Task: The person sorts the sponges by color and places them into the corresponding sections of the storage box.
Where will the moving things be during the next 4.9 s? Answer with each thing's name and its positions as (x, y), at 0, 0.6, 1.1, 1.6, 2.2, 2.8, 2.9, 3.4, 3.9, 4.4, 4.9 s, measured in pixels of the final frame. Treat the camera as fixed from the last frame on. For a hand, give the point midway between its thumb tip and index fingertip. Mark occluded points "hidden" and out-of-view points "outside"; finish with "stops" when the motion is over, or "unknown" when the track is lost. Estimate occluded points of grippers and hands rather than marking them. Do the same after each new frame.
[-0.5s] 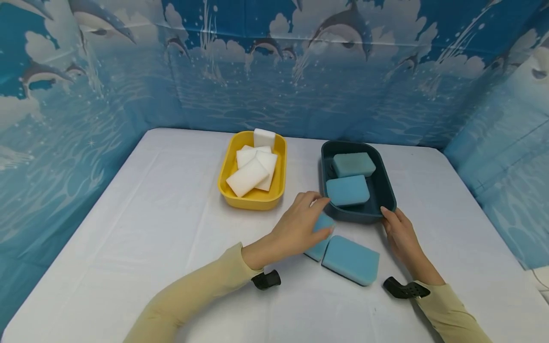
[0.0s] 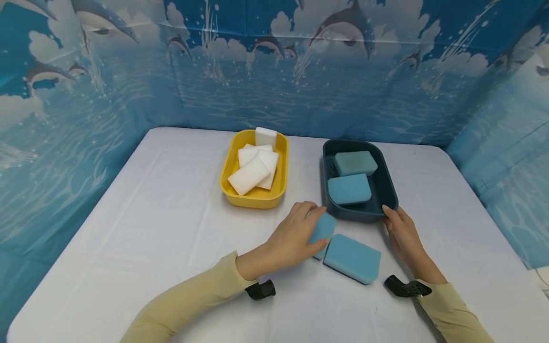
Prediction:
blue sponge: (321, 232) (320, 231) (319, 231) (319, 229) (318, 227) (319, 229) (319, 229) (317, 227) (324, 224) (337, 211) (347, 204)
left hand: (335, 224) (329, 234) (326, 238) (325, 236) (319, 233) (319, 235) (319, 234) (317, 233) (324, 230) (338, 218) (348, 209)

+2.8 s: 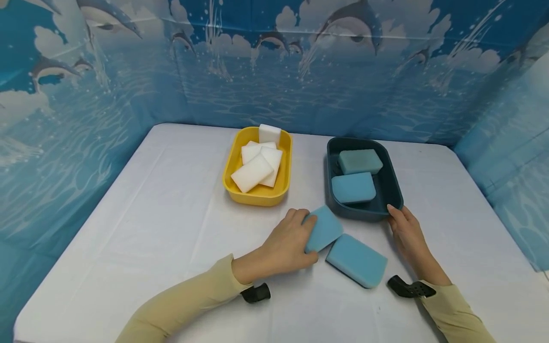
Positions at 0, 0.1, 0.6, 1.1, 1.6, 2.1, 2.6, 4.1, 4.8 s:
blue sponge: (323, 229) (322, 229) (321, 227) (327, 224) (341, 211) (351, 204) (357, 198) (365, 180) (375, 191)
left hand: (323, 234) (322, 233) (320, 232) (327, 230) (342, 217) (352, 208) (357, 203) (364, 183) (372, 187)

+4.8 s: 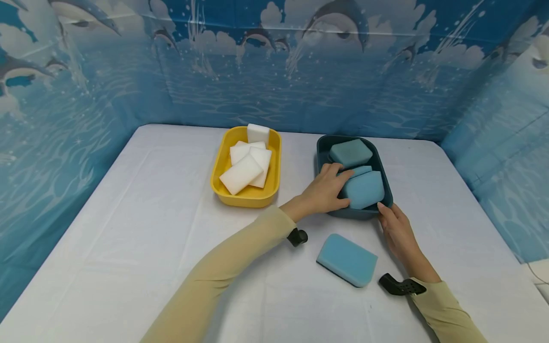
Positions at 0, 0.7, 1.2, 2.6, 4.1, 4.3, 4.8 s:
blue sponge: (347, 260) (347, 260) (347, 260) (348, 263) (347, 259) (348, 257) (350, 247)
left hand: (361, 185) (363, 195) (368, 209) (346, 259) (345, 252) (345, 249) (347, 241)

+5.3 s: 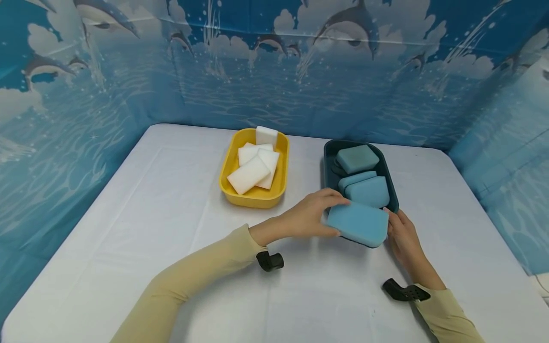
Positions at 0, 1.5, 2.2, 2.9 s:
blue sponge: (358, 223) (348, 168) stops
left hand: (353, 219) (348, 168) (351, 165) (351, 170)

